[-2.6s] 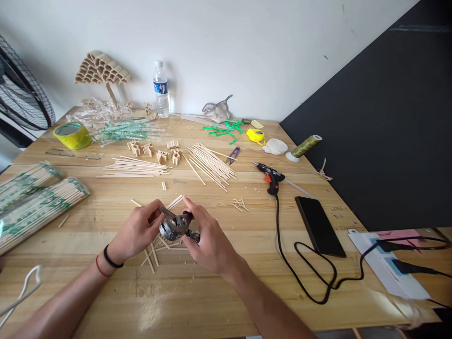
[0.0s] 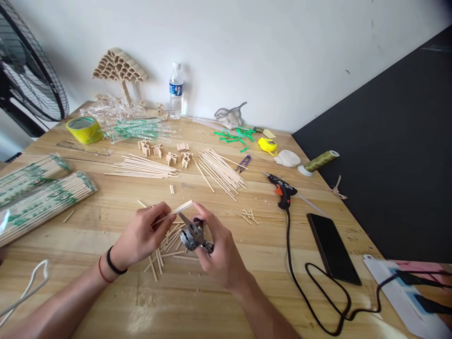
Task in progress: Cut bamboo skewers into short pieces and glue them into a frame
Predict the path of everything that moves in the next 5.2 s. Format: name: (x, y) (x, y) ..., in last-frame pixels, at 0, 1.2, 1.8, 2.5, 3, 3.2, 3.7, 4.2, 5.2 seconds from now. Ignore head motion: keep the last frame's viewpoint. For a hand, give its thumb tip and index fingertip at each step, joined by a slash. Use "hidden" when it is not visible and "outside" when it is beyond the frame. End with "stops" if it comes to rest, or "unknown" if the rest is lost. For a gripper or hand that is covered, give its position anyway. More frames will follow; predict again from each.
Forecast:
metal cutting shears: (194, 234) (204, 232) (209, 228) (182, 235) (181, 233) (179, 232) (180, 232) (225, 197) hidden
joined bamboo skewer strip: (167, 217) (168, 215) (170, 218) (135, 196) (133, 198) (133, 192) (128, 184) (144, 188) (160, 207)
left hand: (175, 216)/(171, 225) (173, 216)/(166, 226) (174, 219)/(169, 227) (143, 193)/(143, 197) (135, 200)/(141, 201) (139, 193)/(141, 196) (132, 184)/(136, 179) (147, 190)/(150, 188) (161, 203)/(163, 212)
right hand: (197, 242)/(192, 204) (198, 238)/(192, 204) (201, 227)/(199, 224) (199, 240)/(188, 230) (204, 238)/(192, 230) (203, 237)/(192, 230) (200, 239)/(191, 228) (228, 208)/(228, 207) unknown

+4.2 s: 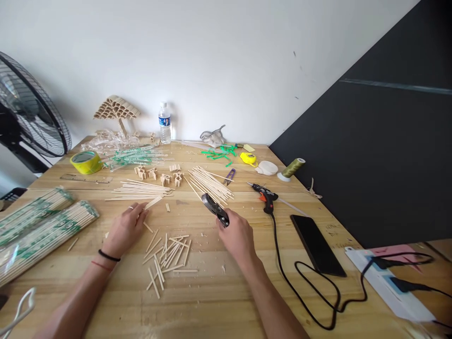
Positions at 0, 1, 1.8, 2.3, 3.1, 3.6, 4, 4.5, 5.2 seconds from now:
metal cutting shears: (216, 210) hidden (205, 189) (217, 182) (213, 212) (209, 224) (194, 223) (186, 233) (183, 228)
joined bamboo skewer strip: (143, 210) (158, 226) (161, 226) (162, 230) (173, 238) (164, 232) (160, 231) (159, 241) (159, 240)
single bamboo skewer: hidden hidden (215, 203) (211, 200) (200, 214) (203, 204) (201, 203) (210, 218) (208, 207)
left hand: (146, 211)/(148, 209) (160, 222)/(162, 230) (163, 225)/(164, 233) (169, 227)/(167, 239) (179, 236)/(179, 246) (172, 230)/(165, 243) (166, 230)/(164, 239) (170, 239)/(168, 245) (171, 236)/(168, 244)

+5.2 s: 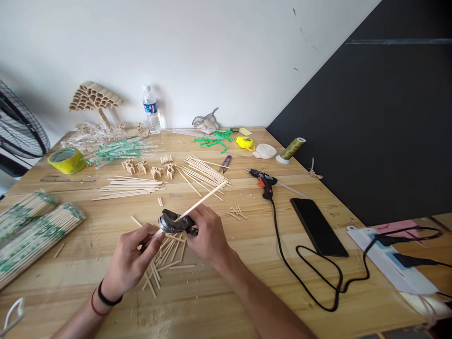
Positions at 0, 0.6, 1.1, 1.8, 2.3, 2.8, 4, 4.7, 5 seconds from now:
metal cutting shears: (177, 223) (178, 221) (168, 237) (170, 243) (166, 236) (201, 208) (214, 206) (213, 207) (207, 212)
joined bamboo skewer strip: (150, 240) (138, 217) (128, 231) (128, 231) (128, 231) (128, 231) (160, 235) stops
single bamboo skewer: (201, 200) (188, 192) (173, 202) (171, 204) (143, 192) (178, 225) (185, 221) stops
left hand: (161, 235)/(160, 243) (145, 209)/(143, 210) (160, 242)/(171, 226) (163, 240)/(170, 228) (139, 214)/(147, 211) (163, 232)/(171, 231) (168, 234)/(166, 240) (169, 236)/(167, 242) (167, 235)/(168, 230)
right hand: (187, 227)/(183, 222) (186, 230)/(189, 229) (178, 244)/(180, 239) (176, 245)/(179, 242) (179, 243)/(181, 239) (184, 215)/(186, 228) (192, 209)/(192, 223) (189, 211)/(189, 220) (184, 216)/(180, 219)

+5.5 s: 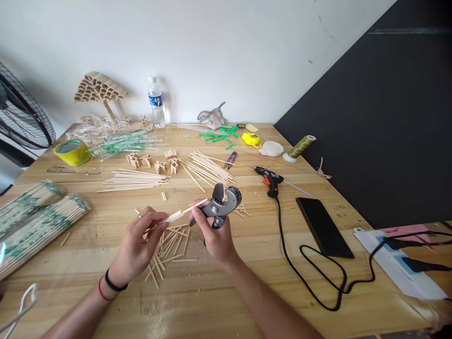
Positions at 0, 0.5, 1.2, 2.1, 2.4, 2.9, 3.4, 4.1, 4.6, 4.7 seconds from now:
metal cutting shears: (220, 206) (211, 212) (179, 223) (178, 226) (175, 227) (172, 229) (173, 224) stops
joined bamboo skewer strip: (159, 225) (154, 225) (152, 234) (148, 236) (147, 238) (147, 240) (147, 237) (146, 229) (147, 239) (148, 239)
single bamboo skewer: (191, 208) (186, 209) (185, 214) (186, 217) (185, 218) (183, 221) (180, 212) (173, 208) (183, 215) (183, 215)
left hand: (165, 224)/(170, 221) (163, 223)/(164, 224) (160, 230)/(169, 224) (157, 232)/(169, 227) (159, 232)/(168, 229) (158, 233)/(163, 232) (160, 230)/(161, 234) (157, 226)/(161, 222) (159, 230)/(164, 228) (159, 230)/(164, 228)
right hand: (193, 207)/(188, 210) (190, 214)/(186, 215) (191, 223)/(179, 207) (190, 223)/(177, 207) (189, 225)/(176, 210) (187, 228)/(178, 220) (186, 230)/(184, 226) (188, 228)/(182, 217) stops

